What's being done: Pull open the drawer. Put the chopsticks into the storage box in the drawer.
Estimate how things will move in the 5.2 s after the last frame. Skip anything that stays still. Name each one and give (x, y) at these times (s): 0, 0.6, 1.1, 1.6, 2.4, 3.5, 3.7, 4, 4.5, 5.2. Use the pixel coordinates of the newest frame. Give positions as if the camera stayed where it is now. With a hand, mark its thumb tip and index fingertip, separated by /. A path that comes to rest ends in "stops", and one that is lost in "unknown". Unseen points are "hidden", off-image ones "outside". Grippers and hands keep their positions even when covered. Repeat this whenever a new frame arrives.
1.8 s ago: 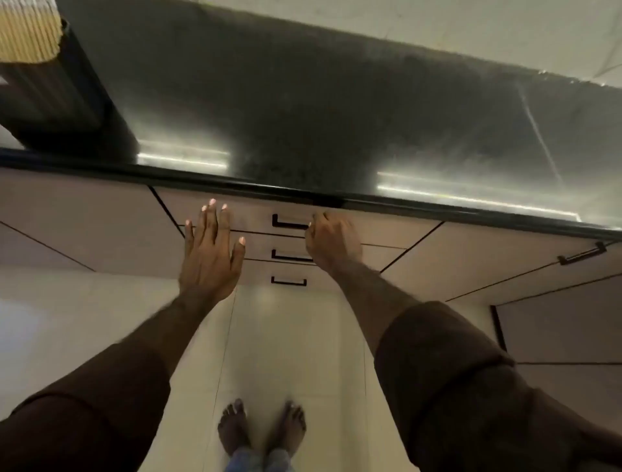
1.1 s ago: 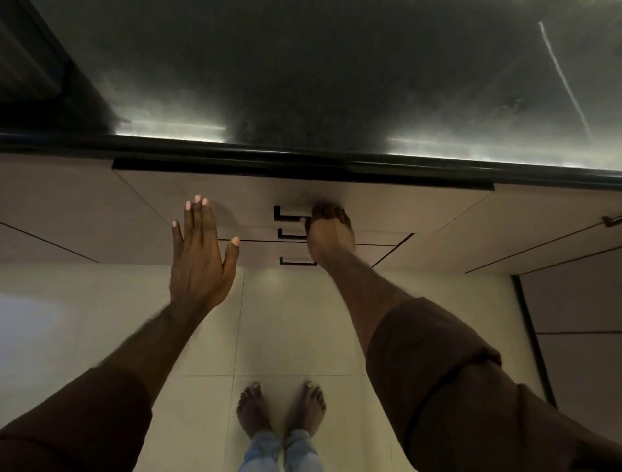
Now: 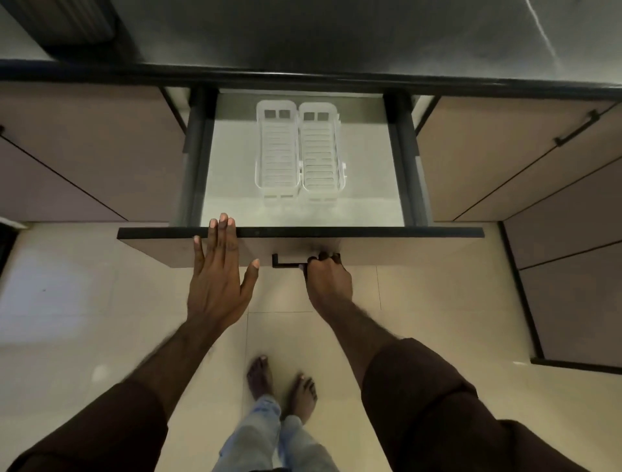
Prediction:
kitchen drawer with black handle: (301, 177) (302, 196) (308, 206) stops
bunch of wooden chopsticks with blue-white tops: hidden hidden hidden hidden outside outside outside outside (31, 3) (269, 170)
left hand: (257, 260)/(230, 221) (247, 288)/(221, 246) (107, 193)/(79, 140) outside outside outside outside outside outside (267, 156)/(268, 152)
right hand: (303, 272)/(309, 265) (292, 302)/(297, 298) (147, 181)/(174, 195) outside outside outside outside outside (30, 67)/(42, 80) (270, 196)/(267, 201)

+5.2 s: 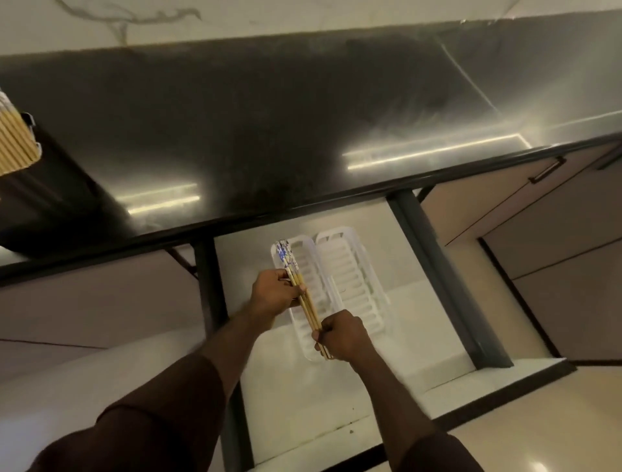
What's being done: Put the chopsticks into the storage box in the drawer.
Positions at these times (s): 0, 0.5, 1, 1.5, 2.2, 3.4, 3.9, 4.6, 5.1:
bunch of wooden chopsticks with blue-white tops: hidden hidden hidden hidden hidden outside outside (273, 246) (310, 292)
left hand: (304, 292)/(302, 285) (303, 296)/(306, 276) (306, 321)/(304, 300) (309, 298)/(312, 288) outside outside outside (259, 198)/(254, 159) (309, 265)/(303, 250)
right hand: (319, 334)/(317, 343) (303, 333)/(314, 331) (314, 326)/(318, 327) (319, 309)/(318, 304) outside outside outside (270, 282)/(268, 273) (309, 310)/(306, 306)

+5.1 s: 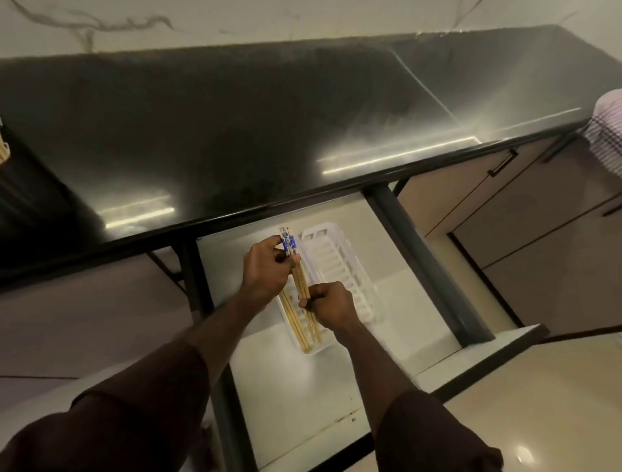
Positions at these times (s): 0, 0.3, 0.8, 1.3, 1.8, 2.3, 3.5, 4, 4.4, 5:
bunch of wooden chopsticks with blue-white tops: (301, 285) (300, 291) (293, 304) (293, 305) (297, 301) stops
left hand: (299, 257)/(293, 243) (292, 266)/(275, 236) (291, 293)/(289, 286) (293, 290)/(292, 283) (299, 284)/(297, 273) (171, 82)/(174, 55) outside outside outside outside
right hand: (303, 303)/(299, 299) (303, 305)/(299, 308) (299, 305)/(299, 304) (302, 301)/(301, 295) (305, 288)/(302, 280) (195, 105)/(188, 86) outside outside outside outside

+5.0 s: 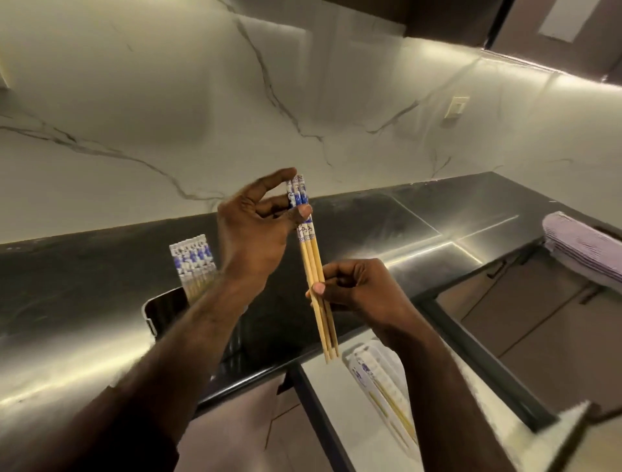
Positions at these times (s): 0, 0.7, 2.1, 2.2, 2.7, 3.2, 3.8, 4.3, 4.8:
bunch of wooden chopsticks with blue-white tops: (313, 267) (426, 347) (392, 387) (392, 388) (392, 389) (393, 388) (402, 400) stops
left hand: (310, 213)/(291, 171) (416, 315)/(402, 293) (393, 389)/(382, 366) (393, 390)/(382, 365) (395, 392)/(384, 365) (396, 390)/(384, 367) (402, 384)/(400, 360) (382, 327)/(388, 298) (235, 264)/(248, 224)
right hand: (316, 288)/(311, 283) (428, 359)/(423, 362) (399, 395)/(395, 390) (397, 394)/(395, 388) (392, 402)/(393, 387) (399, 413)/(399, 397) (406, 387)/(403, 378) (390, 334)/(389, 317) (265, 259)/(267, 243)

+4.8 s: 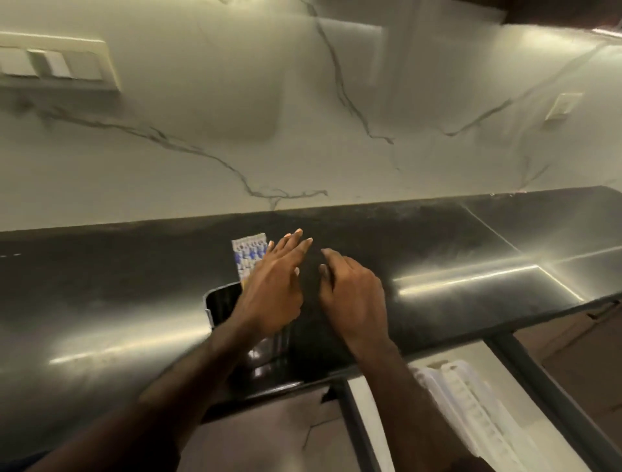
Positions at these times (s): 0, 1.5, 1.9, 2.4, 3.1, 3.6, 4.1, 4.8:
bunch of wooden chopsticks with blue-white tops: hidden (231, 274) (245, 234) (472, 338) outside (539, 412) (494, 424) (485, 436)
left hand: (292, 269)/(308, 229) (240, 249)/(232, 225) (264, 187)/(257, 152) (454, 262)/(446, 220) outside/(610, 332) (518, 372)/(507, 345) (478, 396)/(465, 376) (471, 417)/(459, 409)
right hand: (323, 268)/(326, 251) (237, 271)/(242, 261) (260, 259)/(256, 249) (431, 337)/(423, 332) (599, 430)/(594, 434) (520, 421)/(517, 428) (492, 437)/(494, 446) (487, 440)/(479, 435)

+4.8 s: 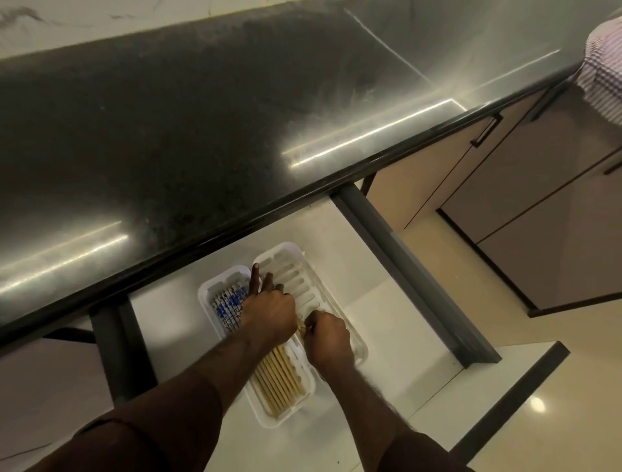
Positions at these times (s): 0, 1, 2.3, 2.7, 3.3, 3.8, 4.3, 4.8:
bunch of wooden chopsticks with blue-white tops: (299, 327) (302, 377) hidden hidden hidden hidden hidden hidden
left hand: (288, 310)/(281, 302) (300, 286)/(305, 263) outside outside outside unknown
right hand: (308, 327)/(304, 322) (324, 297)/(315, 279) outside outside outside outside outside outside

